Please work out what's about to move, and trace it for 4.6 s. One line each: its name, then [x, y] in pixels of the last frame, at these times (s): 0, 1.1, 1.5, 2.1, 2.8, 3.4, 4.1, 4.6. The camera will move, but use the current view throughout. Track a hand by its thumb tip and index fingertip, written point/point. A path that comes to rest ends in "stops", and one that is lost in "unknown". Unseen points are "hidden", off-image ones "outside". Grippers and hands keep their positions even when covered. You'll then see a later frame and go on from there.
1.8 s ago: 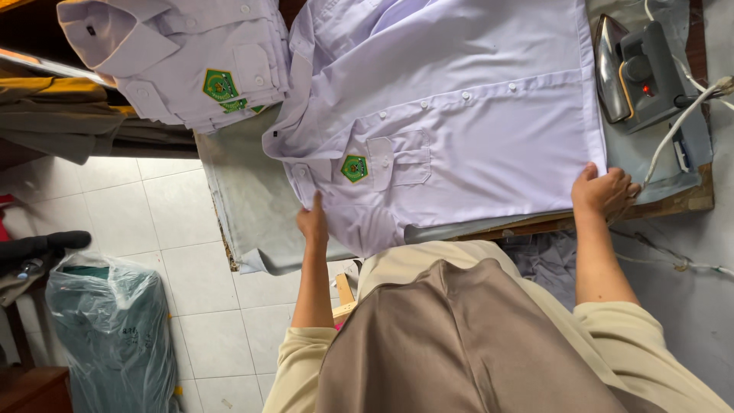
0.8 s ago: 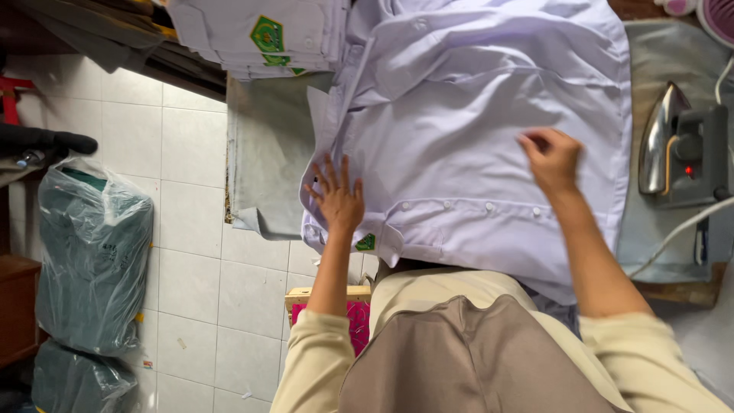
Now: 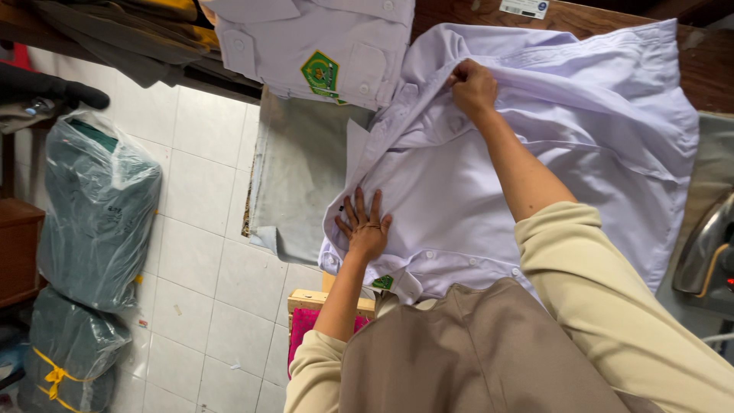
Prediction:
pale lavender uniform shirt: [505, 189] [513, 188] [513, 181] [514, 188] [500, 225] [493, 223] [523, 218] [514, 219]
left hand: [391, 216]/[378, 193] [428, 88]/[427, 88] [420, 93]/[422, 98] [424, 113]/[419, 106] [331, 197]/[336, 196] [445, 171]/[472, 156] [474, 173]/[517, 170] [486, 141]/[482, 135]
right hand: [459, 78]/[456, 77] [640, 65]/[653, 38] [625, 73]/[632, 20] [673, 52]/[667, 42] [641, 337]/[626, 311] [677, 188]/[713, 179] [531, 142]/[541, 132] [595, 117]/[596, 124]

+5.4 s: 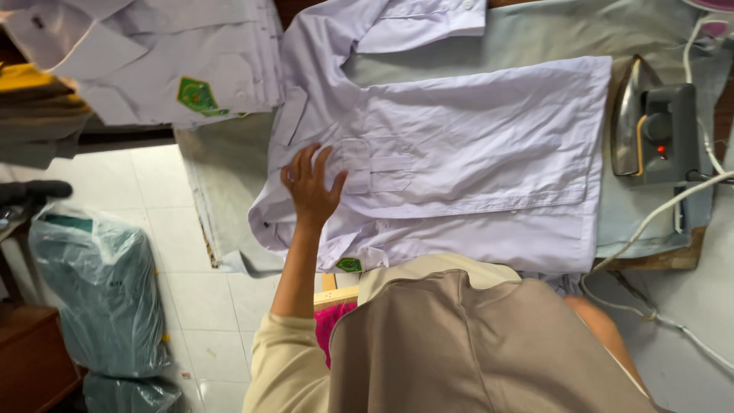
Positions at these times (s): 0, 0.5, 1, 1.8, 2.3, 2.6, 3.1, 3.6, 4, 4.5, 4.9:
pale lavender uniform shirt: [436, 166] [424, 173] [425, 170] [434, 172] [439, 180] [432, 181] [426, 180] [429, 177] [423, 180] [397, 191] [394, 173]
left hand: [347, 170]/[329, 146] [268, 208]/[272, 205] [289, 212]/[286, 204] [278, 222]/[297, 213] [290, 226]/[302, 216] [338, 232]/[321, 210] [371, 214]/[334, 152] [311, 177]/[299, 167] [308, 173]/[308, 176] [287, 208]/[292, 207] [275, 150]/[279, 150]
right hand: [550, 301]/[551, 300] [443, 128]/[446, 128] [549, 288]/[544, 292] [567, 183]/[582, 186] [584, 197]/[600, 202] [562, 192]/[598, 185] [505, 108]/[546, 66] [435, 150]/[438, 129] [378, 206]/[363, 179] [343, 183]/[340, 177] [290, 174]/[290, 169]

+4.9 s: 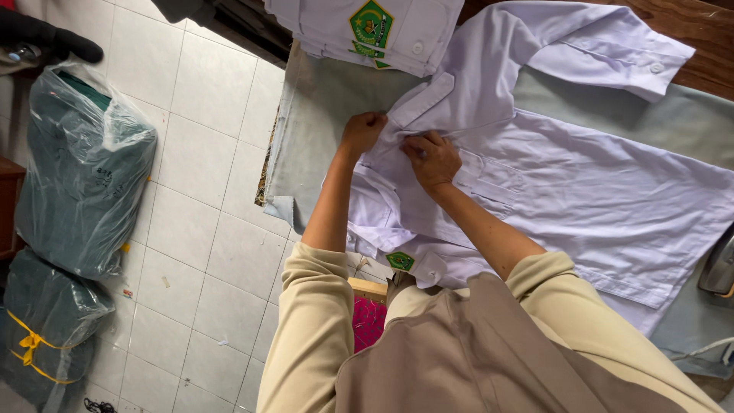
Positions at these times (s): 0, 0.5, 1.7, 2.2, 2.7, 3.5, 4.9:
pale lavender uniform shirt: [522, 193] [532, 200] [534, 208] [537, 203] [532, 204] [544, 204] [539, 209]
left hand: [386, 115]/[385, 117] [386, 106]/[378, 112] [391, 105]/[387, 104] [385, 117]/[379, 112] [347, 171]/[349, 161] [345, 174]/[349, 167] [429, 223]/[463, 172]
right hand: [405, 146]/[409, 141] [450, 206]/[455, 208] [656, 290]/[675, 307] [672, 299]/[685, 310] [667, 299]/[676, 310] [587, 221]/[597, 216] [600, 201]/[630, 176]

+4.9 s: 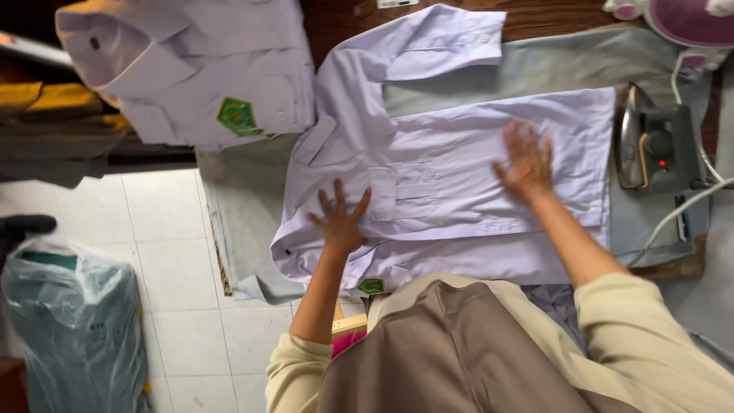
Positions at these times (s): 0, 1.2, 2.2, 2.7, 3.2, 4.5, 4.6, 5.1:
grey electric iron: [654, 143] [654, 143] [654, 143] [648, 140] [580, 184] [579, 101] [578, 105] [528, 126]
left hand: [364, 245]/[370, 190] [376, 239]/[385, 240] [409, 233]/[431, 182] [428, 213]/[429, 181] [421, 213]/[424, 179] [420, 213]/[419, 172] [422, 213]/[418, 173] [421, 218]/[405, 181]
right hand: [491, 160]/[502, 130] [590, 201]/[605, 209] [573, 186]/[607, 167] [674, 105]/[694, 128] [561, 184]/[603, 186] [557, 98]/[600, 96] [551, 103]/[591, 98] [503, 140]/[532, 122]

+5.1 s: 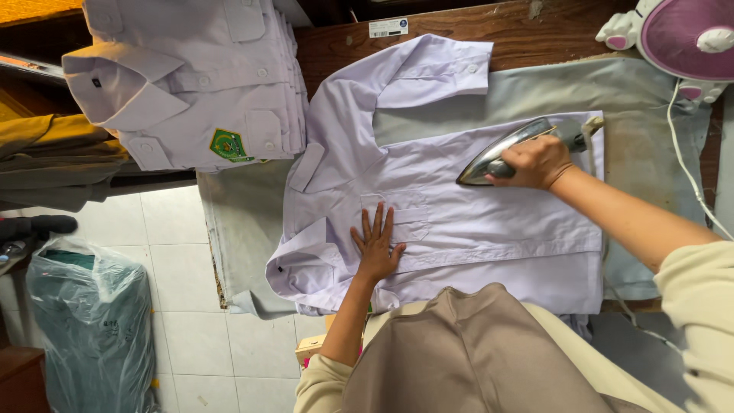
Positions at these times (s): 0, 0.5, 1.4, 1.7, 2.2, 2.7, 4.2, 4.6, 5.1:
grey electric iron: [518, 155] [469, 147] [433, 161] [462, 185] [460, 207] [448, 162] [584, 206] [531, 229] [601, 203]
left hand: [405, 245]/[391, 208] [404, 245]/[389, 208] [400, 248]/[379, 213] [396, 247]/[377, 217] [396, 253]/[377, 216] [394, 256]/[378, 215] stops
right hand: [487, 173]/[516, 156] [437, 163]/[465, 148] [399, 174]/[426, 158] [426, 190]/[457, 183] [427, 201]/[458, 197] [418, 164]/[448, 154] [551, 226]/[580, 213] [502, 246]/[523, 234] [568, 214]/[606, 214]

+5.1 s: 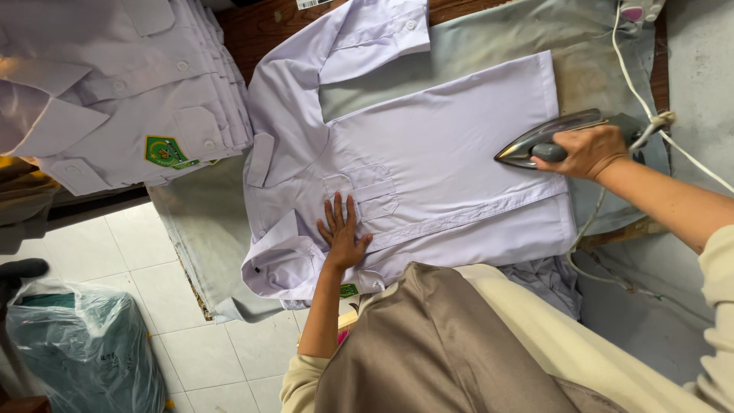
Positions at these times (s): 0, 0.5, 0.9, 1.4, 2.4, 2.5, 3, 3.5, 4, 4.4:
grey electric iron: [562, 145] [513, 129] [474, 91] [469, 140] [521, 186] [523, 186] [474, 170] [364, 175] [359, 188] [360, 198]
left hand: [370, 239]/[350, 199] [373, 238]/[351, 198] [373, 236]/[351, 197] [369, 239]/[349, 198] [371, 240]/[350, 198] [371, 239]/[350, 198] [364, 234]/[341, 200] [331, 220]/[330, 213] [329, 225]/[328, 226] [331, 228]/[327, 227]
right hand: [531, 162]/[567, 155] [476, 140]/[512, 130] [437, 107]/[470, 88] [437, 154]/[461, 143] [489, 195]/[522, 189] [488, 198]/[520, 191] [453, 156]/[483, 153] [344, 160]/[372, 155] [341, 172]/[368, 169] [341, 183]/[370, 179]

